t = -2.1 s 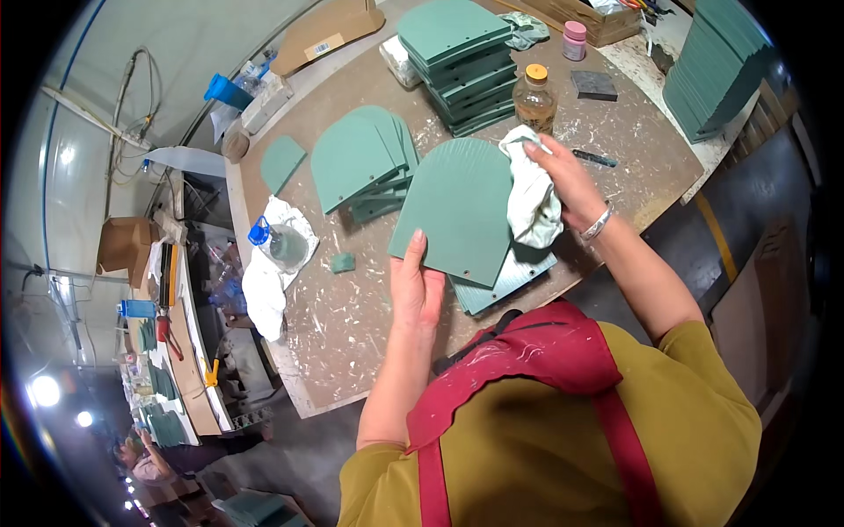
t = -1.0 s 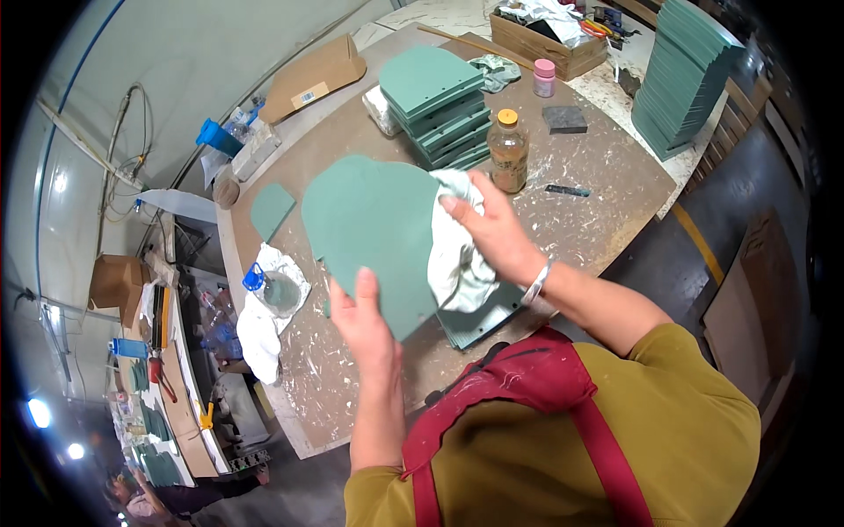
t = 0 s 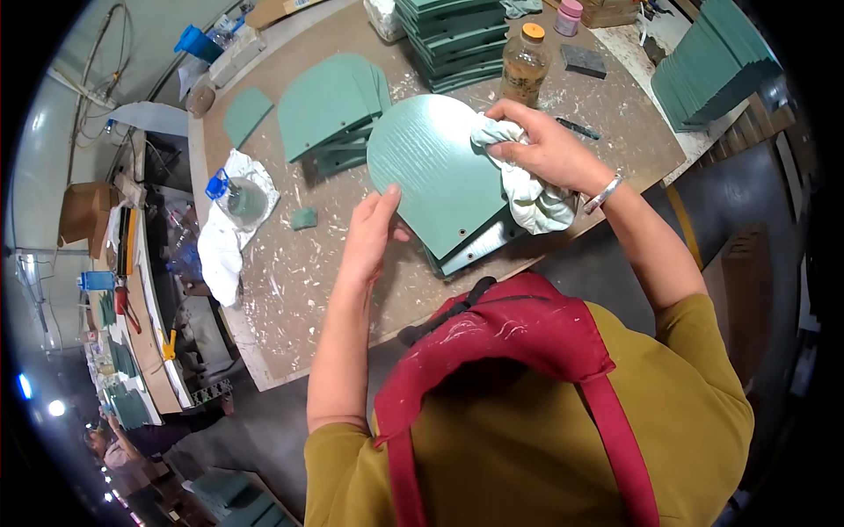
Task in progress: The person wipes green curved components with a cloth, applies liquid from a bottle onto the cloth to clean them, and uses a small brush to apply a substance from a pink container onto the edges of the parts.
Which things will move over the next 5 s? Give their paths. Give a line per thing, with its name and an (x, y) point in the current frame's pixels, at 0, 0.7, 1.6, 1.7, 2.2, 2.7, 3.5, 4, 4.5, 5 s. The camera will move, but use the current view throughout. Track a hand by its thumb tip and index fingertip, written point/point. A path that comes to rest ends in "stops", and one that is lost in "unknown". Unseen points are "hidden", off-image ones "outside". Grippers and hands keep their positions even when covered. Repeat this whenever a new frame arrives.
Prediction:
green arched panel: (435, 171) (427, 193) (427, 175) (417, 159) (351, 162) (432, 194) (428, 198) (436, 198) stops
white wiping cloth: (530, 182) (440, 159) (465, 126) (485, 133) (538, 190) (500, 184) (490, 202) (486, 201) (456, 262) (482, 238)
left hand: (393, 186)/(409, 199) (416, 186)/(403, 169) (418, 182)/(399, 145) (386, 175)/(363, 142) (291, 177)/(310, 154) (396, 189)/(386, 172) (423, 285)/(434, 265) (407, 177)/(401, 163) stops
right hand: (496, 151)/(489, 126) (451, 198)/(434, 168) (444, 92)/(443, 87) (476, 89)/(465, 85) (524, 158)/(517, 151) (501, 185)/(498, 157) (495, 202)/(482, 177) (491, 202)/(480, 177) (469, 274)/(453, 264) (469, 234)/(463, 212)

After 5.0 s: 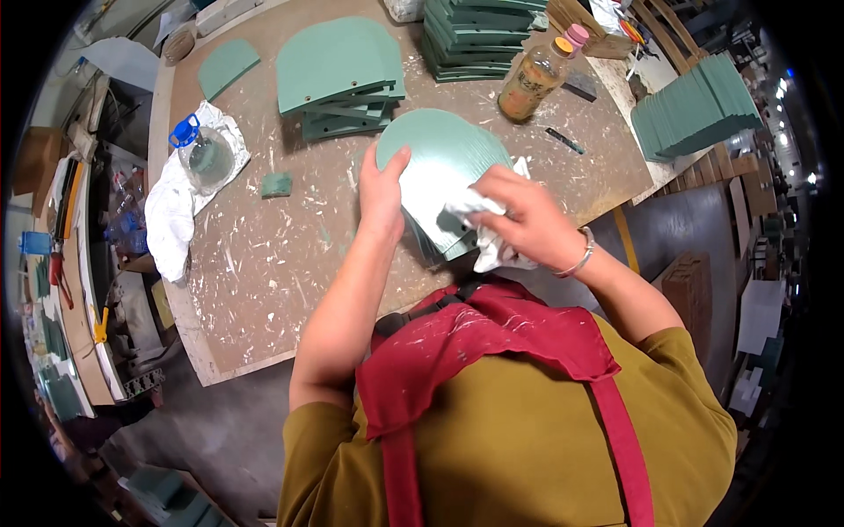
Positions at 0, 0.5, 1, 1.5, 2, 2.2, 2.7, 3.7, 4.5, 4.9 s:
green arched panel: (437, 178) (436, 173) (432, 180) (431, 177) (431, 175) (431, 175) (431, 174) (429, 176) (433, 178) (447, 196)
white wiping cloth: (491, 224) (444, 235) (492, 209) (482, 220) (481, 221) (479, 220) (480, 220) (478, 218) (482, 219) (537, 150)
left hand: (406, 149)/(398, 136) (407, 148)/(398, 137) (407, 149)/(395, 136) (437, 266)/(436, 250) (434, 264)/(440, 253) (436, 266)/(441, 253) (423, 253)/(406, 239) (432, 252)/(425, 242) (388, 160)/(377, 155) (397, 214)/(384, 210)
right hand: (479, 218)/(473, 196) (457, 257)/(447, 242) (488, 203)/(490, 185) (478, 212)/(482, 195) (479, 212)/(482, 196) (478, 213)/(481, 197) (477, 213)/(481, 196) (478, 213)/(481, 194) (482, 219)/(481, 199) (540, 151)/(547, 119)

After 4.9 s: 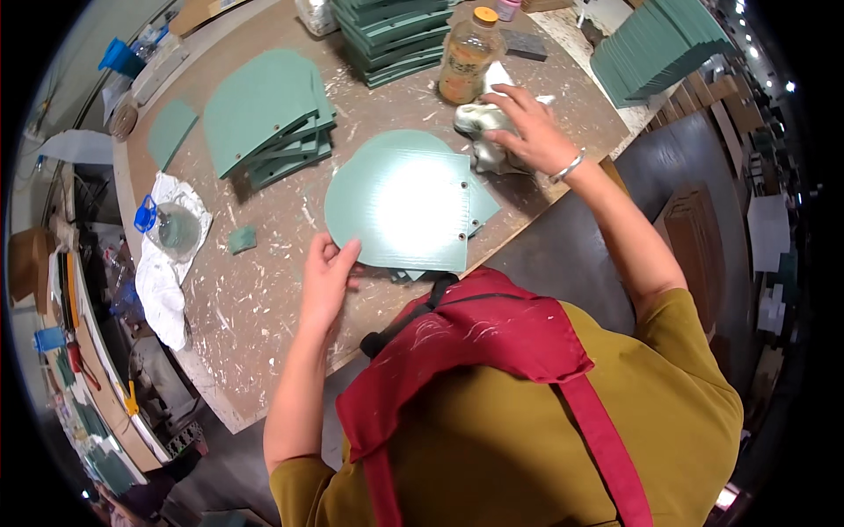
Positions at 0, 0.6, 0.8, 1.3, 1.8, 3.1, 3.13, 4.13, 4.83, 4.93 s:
green arched panel: (402, 209) (416, 203) (414, 195) (405, 190) stops
small pink jar: (506, 9) (506, 9) (506, 9) (505, 11) (491, 5) (593, 169) (590, 164) (518, 220) (515, 225) (508, 227)
pink jar lid: outside outside outside outside outside (623, 123) (621, 119) (537, 86) stops
left hand: (355, 244)/(345, 240) (439, 283)/(440, 227) (442, 270)/(444, 218) (332, 300)/(328, 305) (383, 275)/(379, 263) (598, 161)/(598, 160) (596, 156)/(596, 153) (604, 231)/(538, 151) (600, 226)/(524, 160) (598, 222)/(517, 162)
right hand: (490, 135)/(491, 97) (531, 168)/(527, 152) (565, 120)/(559, 106) outside outside (646, 135)/(635, 129) (647, 134)/(628, 118) (542, 99)/(531, 75) (522, 165)/(513, 156) (533, 142)/(528, 135)

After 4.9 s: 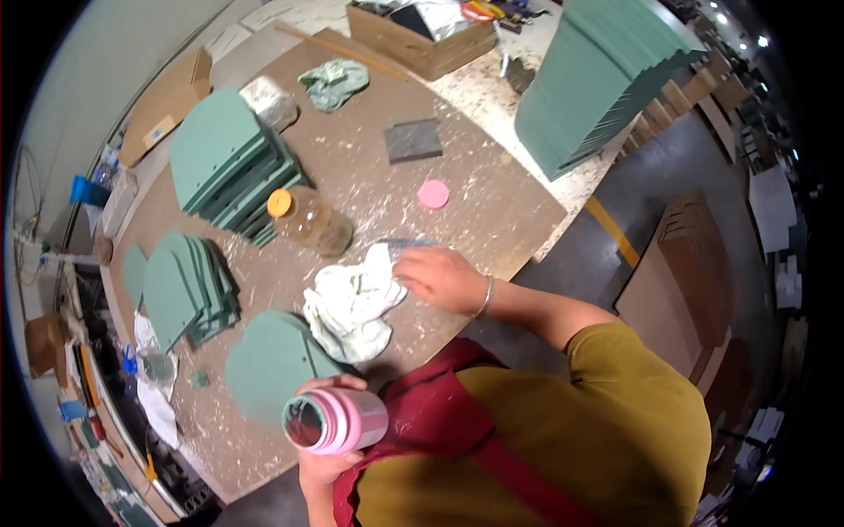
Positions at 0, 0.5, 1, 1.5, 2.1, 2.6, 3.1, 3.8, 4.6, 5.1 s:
small pink jar: (338, 420) (336, 406) (325, 393) (333, 393) (338, 404) (336, 403) (332, 406) (297, 411) (245, 395) (271, 440)
thin metal blade: (409, 242) (392, 238) (408, 223) (405, 230) (430, 268) (437, 256) (433, 248) stops
thin metal blade with green tip: (415, 123) (415, 123) (415, 123) (415, 123) (415, 123) (415, 123) (415, 123) (405, 119) (373, 289) (268, 480)
left hand: (365, 460)/(324, 378) (361, 442)/(326, 372) (350, 429)/(316, 357) (356, 427)/(325, 358) (364, 439)/(325, 365) (359, 439)/(320, 366) (363, 436)/(316, 370) (321, 437)/(271, 382) (270, 408)/(222, 377) (283, 451)/(254, 424)
right hand: (410, 287)/(404, 279) (418, 246)/(418, 241) (419, 226)/(416, 233) (417, 235)/(416, 243) (426, 264)/(416, 246) (435, 250)/(425, 237) (402, 212)/(393, 203) (427, 120)/(428, 120) (401, 289)/(398, 287) (313, 480)/(300, 475)

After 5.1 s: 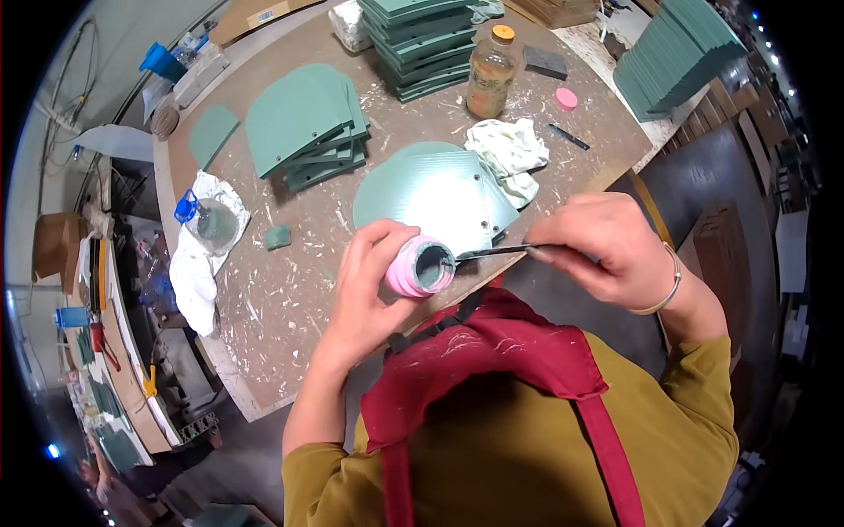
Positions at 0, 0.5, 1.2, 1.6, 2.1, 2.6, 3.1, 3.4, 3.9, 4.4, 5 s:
small pink jar: (419, 267) (423, 284) (430, 283) (409, 279) (417, 277) (433, 181) (458, 185) stops
thin metal blade with green tip: (494, 250) (447, 276) (455, 277) (465, 249) (472, 262) (516, 257) (498, 280) (486, 286) (485, 282) (487, 283) (495, 283)
left hand: (422, 292)/(411, 234) (417, 305)/(413, 252) (431, 307)/(434, 251) (414, 308)/(403, 246) (416, 309)/(410, 246) (453, 217)/(422, 152) (475, 217)/(454, 156) stops
right hand: (545, 257)/(537, 242) (489, 278)/(491, 271) (478, 282)/(478, 275) (507, 243)/(498, 247) (507, 264)/(516, 269) (535, 274)/(522, 280) (505, 300)/(501, 300) (491, 305)/(485, 301) (491, 303)/(484, 299) (496, 305)/(490, 301) (502, 302)/(498, 300)

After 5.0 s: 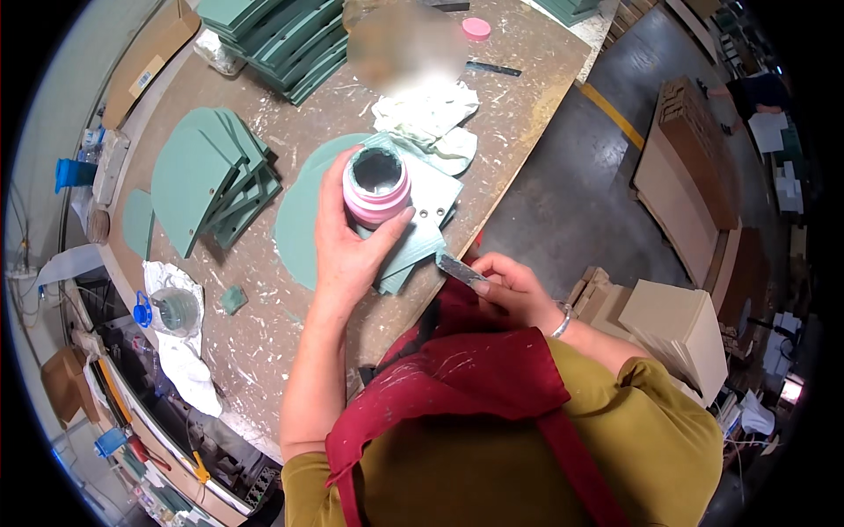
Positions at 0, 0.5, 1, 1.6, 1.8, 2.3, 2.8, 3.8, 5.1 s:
small pink jar: (377, 186) (390, 223) (386, 218) (390, 233) (394, 234) (393, 239) (395, 233) (402, 227) (362, 195)
thin metal blade with green tip: (460, 270) (471, 216) (429, 218) (416, 223) (411, 225) (415, 242) (455, 221) (459, 229) (455, 273)
left hand: (409, 213)/(362, 154) (383, 245)/(369, 189) (394, 239)/(368, 179) (404, 251)/(383, 193) (405, 254)/(383, 196) (405, 258)/(385, 203) (402, 258)/(381, 199) (403, 246)/(386, 190) (390, 222)/(344, 164)
right hand: (477, 284)/(472, 283) (508, 237)/(492, 209) (502, 238)/(468, 211) (433, 248)/(431, 240) (453, 221)/(450, 215) (455, 235)/(466, 224) (496, 230)/(489, 217) (499, 231)/(484, 236) (471, 284)/(468, 286)

